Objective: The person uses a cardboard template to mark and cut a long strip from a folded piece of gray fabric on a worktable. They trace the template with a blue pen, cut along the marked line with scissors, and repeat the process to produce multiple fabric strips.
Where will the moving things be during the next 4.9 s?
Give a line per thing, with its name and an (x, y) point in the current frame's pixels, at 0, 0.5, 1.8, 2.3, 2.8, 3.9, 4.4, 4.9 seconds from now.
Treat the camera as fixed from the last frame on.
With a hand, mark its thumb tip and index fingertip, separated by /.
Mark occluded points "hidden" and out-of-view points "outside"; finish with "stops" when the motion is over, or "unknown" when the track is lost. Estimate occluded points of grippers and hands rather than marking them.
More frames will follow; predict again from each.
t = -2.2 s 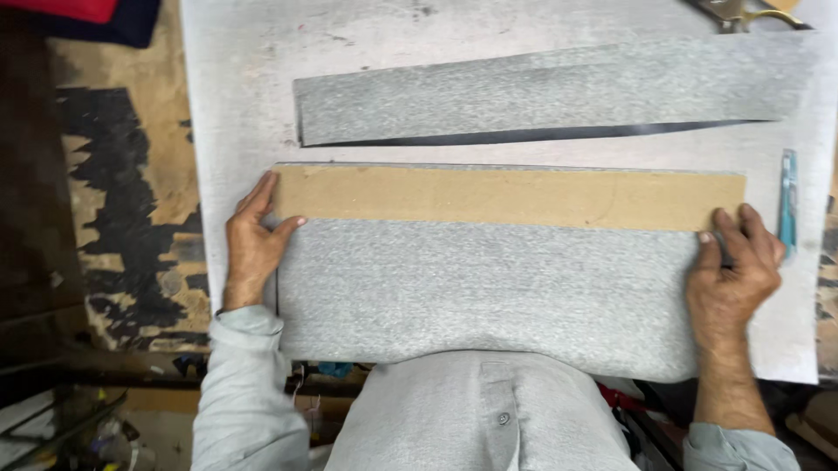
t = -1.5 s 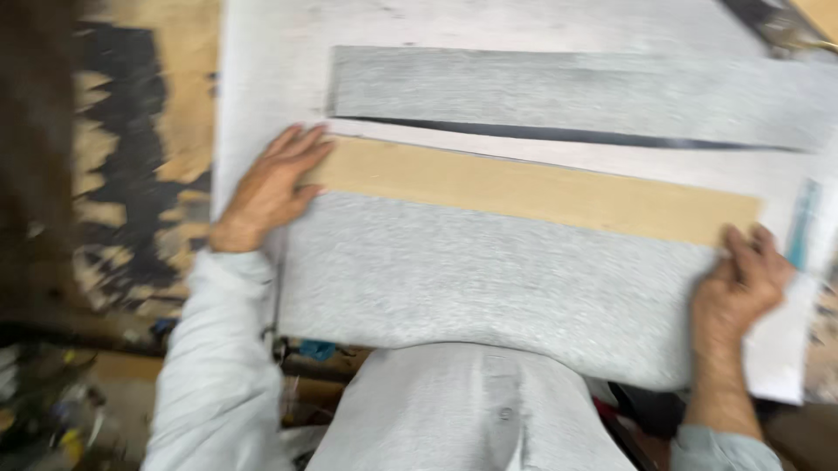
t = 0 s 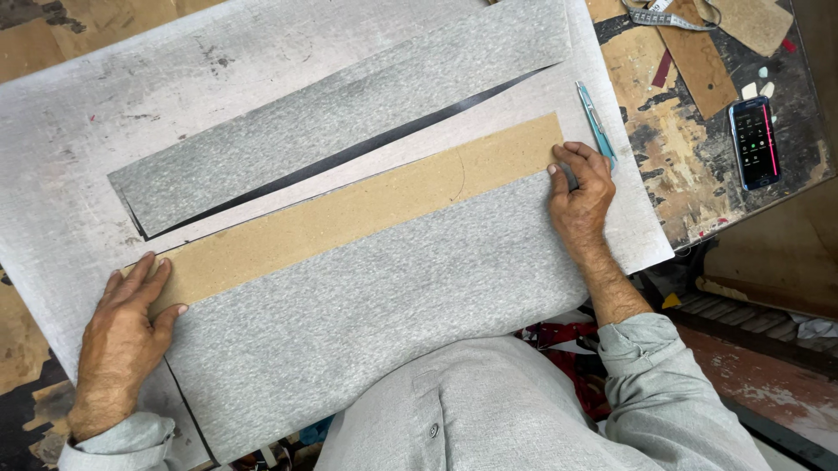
tan cardboard template: (360, 212) (368, 207) (354, 208) (353, 207) (354, 208) (355, 224) (356, 215) (325, 224)
blue pen-like cutter: (596, 124) (596, 124) (596, 124) (596, 124) (596, 124) (596, 124) (580, 111) (274, 275)
left hand: (187, 310)/(169, 266) (184, 307)/(166, 258) (188, 309)/(155, 285) (184, 307)/(155, 284) (164, 305)/(161, 287) (198, 283)/(243, 251) (220, 265)/(229, 253) (201, 264)/(222, 249)
right hand: (552, 165)/(555, 150) (551, 164)/(548, 151) (533, 205)/(523, 196) (531, 208)/(521, 201) (528, 209)/(516, 203) (552, 159)/(544, 142) (580, 126)/(563, 102) (267, 277)/(250, 275)

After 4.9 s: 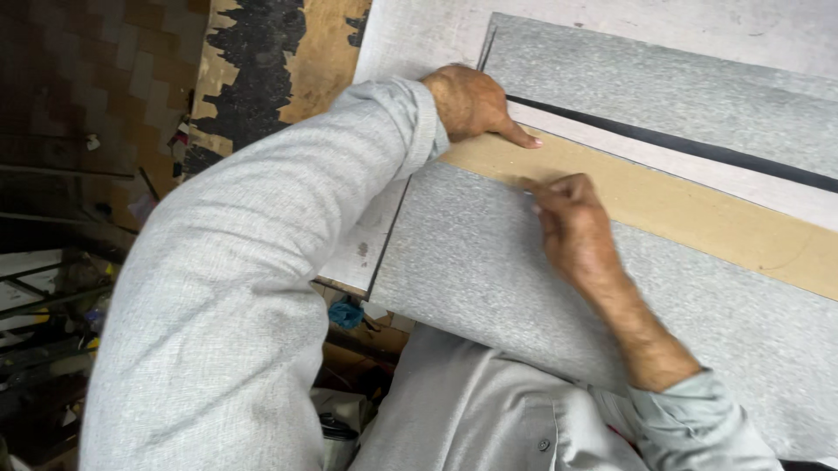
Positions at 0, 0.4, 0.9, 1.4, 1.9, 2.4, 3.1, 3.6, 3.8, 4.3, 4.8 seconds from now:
tan cardboard template: (655, 203) (632, 196) (670, 208) (661, 209) (689, 217) (697, 220) (667, 281) (667, 281) (667, 281) (667, 281) (640, 273)
blue pen-like cutter: (537, 203) (497, 185) (581, 215) (744, 279) outside outside outside outside outside outside outside
gray fabric strip: (694, 98) (694, 98) (694, 98) (694, 98) (694, 98) (694, 98) (694, 98) (694, 98) (770, 92) outside hidden
left hand: (500, 147)/(515, 147) (492, 147)/(520, 146) (490, 151)/(494, 146) (633, 191)/(671, 200) (679, 200)/(762, 223) (657, 222)/(739, 191) (571, 192)/(584, 150) (568, 98)/(577, 22) (566, 98)/(575, 31) (532, 10)/outside (454, 221)/(445, 172)
right hand: (547, 203)/(537, 191) (444, 165)/(435, 155) (528, 204)/(511, 182) (669, 253)/(655, 235) outside outside outside outside outside outside (815, 326)/outside

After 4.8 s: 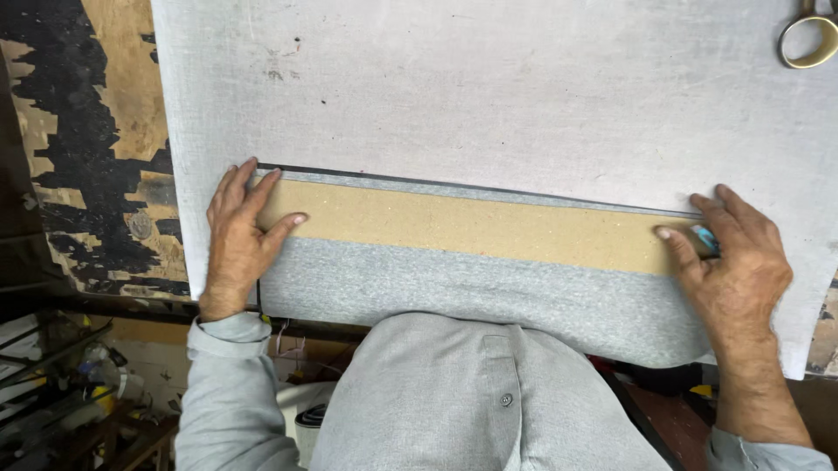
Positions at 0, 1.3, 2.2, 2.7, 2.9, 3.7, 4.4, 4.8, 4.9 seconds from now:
tan cardboard template: (482, 228) (495, 234) (502, 236) stops
blue pen-like cutter: (706, 238) (798, 219) (806, 227) (793, 229) (784, 220) (759, 228) (774, 215) stops
large folded gray fabric: (478, 284) (491, 290) (493, 294) (495, 297) (493, 297) (485, 301) stops
left hand: (304, 218)/(277, 172) (283, 186)/(279, 176) (283, 178)/(283, 175) (278, 168)/(280, 166) stops
right hand: (661, 237)/(695, 211) (746, 216)/(762, 218) (750, 224)/(762, 227) (739, 232)/(764, 229) (733, 227)/(767, 227) (720, 241)/(751, 231) (734, 232)/(756, 219) (744, 229)/(756, 221) (748, 223)/(758, 219)

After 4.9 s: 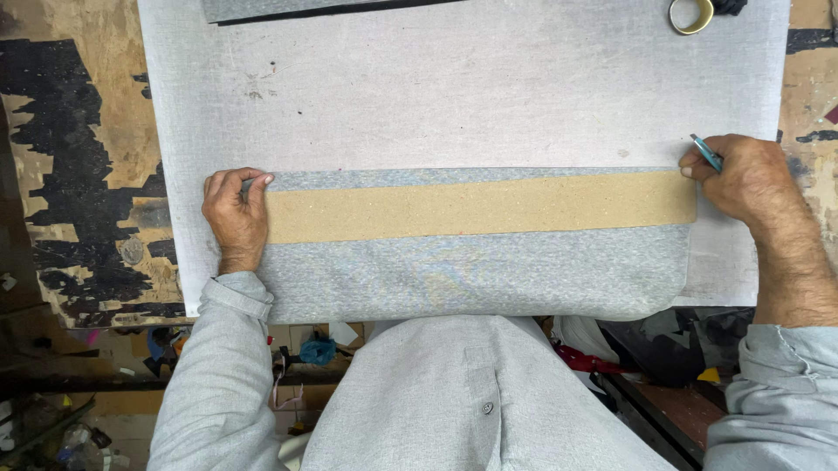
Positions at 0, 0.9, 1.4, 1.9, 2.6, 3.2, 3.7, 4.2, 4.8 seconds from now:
tan cardboard template: (477, 208) (498, 136) (475, 127) (465, 133) (472, 126) (460, 123) (475, 119) (458, 129) (459, 132)
blue pen-like cutter: (707, 154) (811, 72) (707, 109) (682, 156) (681, 149) (683, 147) (684, 145) (687, 148) (692, 150)
large folded gray fabric: (474, 270) (486, 216) (477, 203) (467, 208) stops
left hand: (272, 169)/(262, 173) (223, 109)/(213, 116) (274, 112)/(251, 109) (286, 180)/(276, 128) (291, 179)/(287, 128) (285, 160)/(263, 122) (287, 166)/(264, 132) (284, 178)/(262, 150) (281, 176)/(259, 148)
right hand: (687, 166)/(695, 162) (713, 109)/(742, 97) (664, 117)/(698, 96) (662, 146)/(682, 122) (674, 143)/(683, 115) (596, 136)/(590, 119) (675, 145)/(674, 126) (673, 135)/(687, 111) (673, 136)/(741, 107)

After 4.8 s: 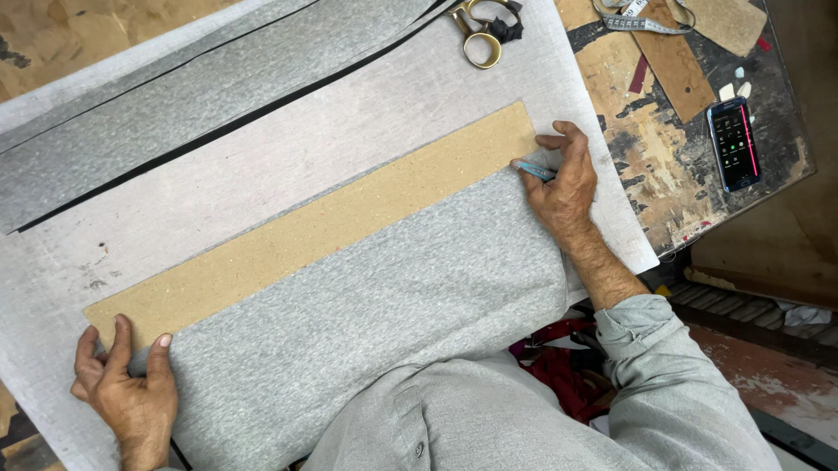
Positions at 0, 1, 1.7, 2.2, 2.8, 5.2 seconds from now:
blue pen-like cutter: (534, 170) (608, 262) (584, 296) (595, 237) (531, 167) (524, 158)
large folded gray fabric: (367, 314) (367, 314) (428, 322) (365, 307) stops
left hand: (170, 343)/(131, 327) (495, 242)/(495, 158) (497, 251)/(495, 158) (497, 251)/(495, 158) (245, 304)/(215, 257) (148, 373)/(114, 332)
right hand: (515, 161)/(553, 124) (578, 251)/(578, 251) (570, 276)/(574, 282) (585, 229)/(582, 224) (530, 151)/(526, 139) (524, 176)/(504, 163)

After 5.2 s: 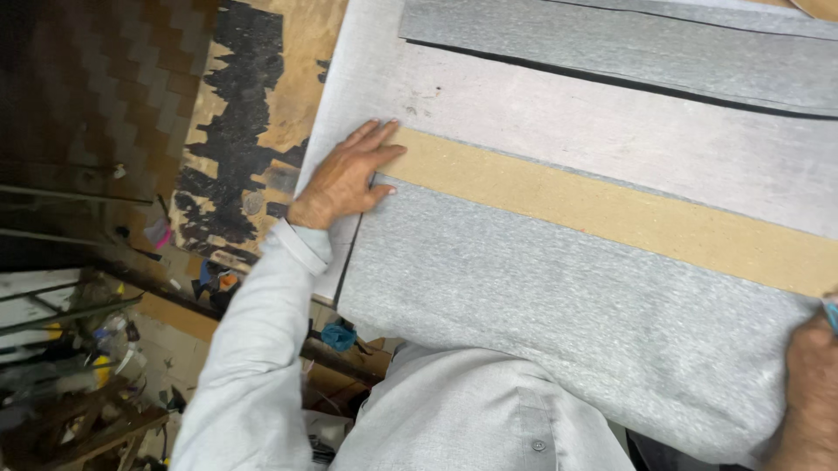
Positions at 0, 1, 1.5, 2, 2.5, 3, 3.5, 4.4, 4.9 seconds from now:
tan cardboard template: (602, 209) (585, 215) (602, 214) (587, 205) (583, 204) (584, 211) (570, 219) (582, 235) (565, 274)
blue pen-like cutter: (830, 311) (835, 327) outside (630, 250) (445, 191) (552, 226) (685, 269) outside outside
gray fabric strip: hidden hidden hidden hidden hidden hidden hidden (646, 216) (618, 216)
left hand: (388, 197)/(400, 153) (399, 189)/(410, 152) (400, 175)/(413, 155) (437, 162)/(466, 163) (449, 162)/(442, 153) (455, 164)/(418, 157) (580, 199)/(628, 209) (577, 217)/(622, 209) (447, 192)/(458, 128)
right hand: (807, 326)/(798, 298) outside outside (457, 213)/(442, 202) (391, 175)/(383, 167) (547, 216)/(523, 206) (621, 256)/(603, 236) outside outside

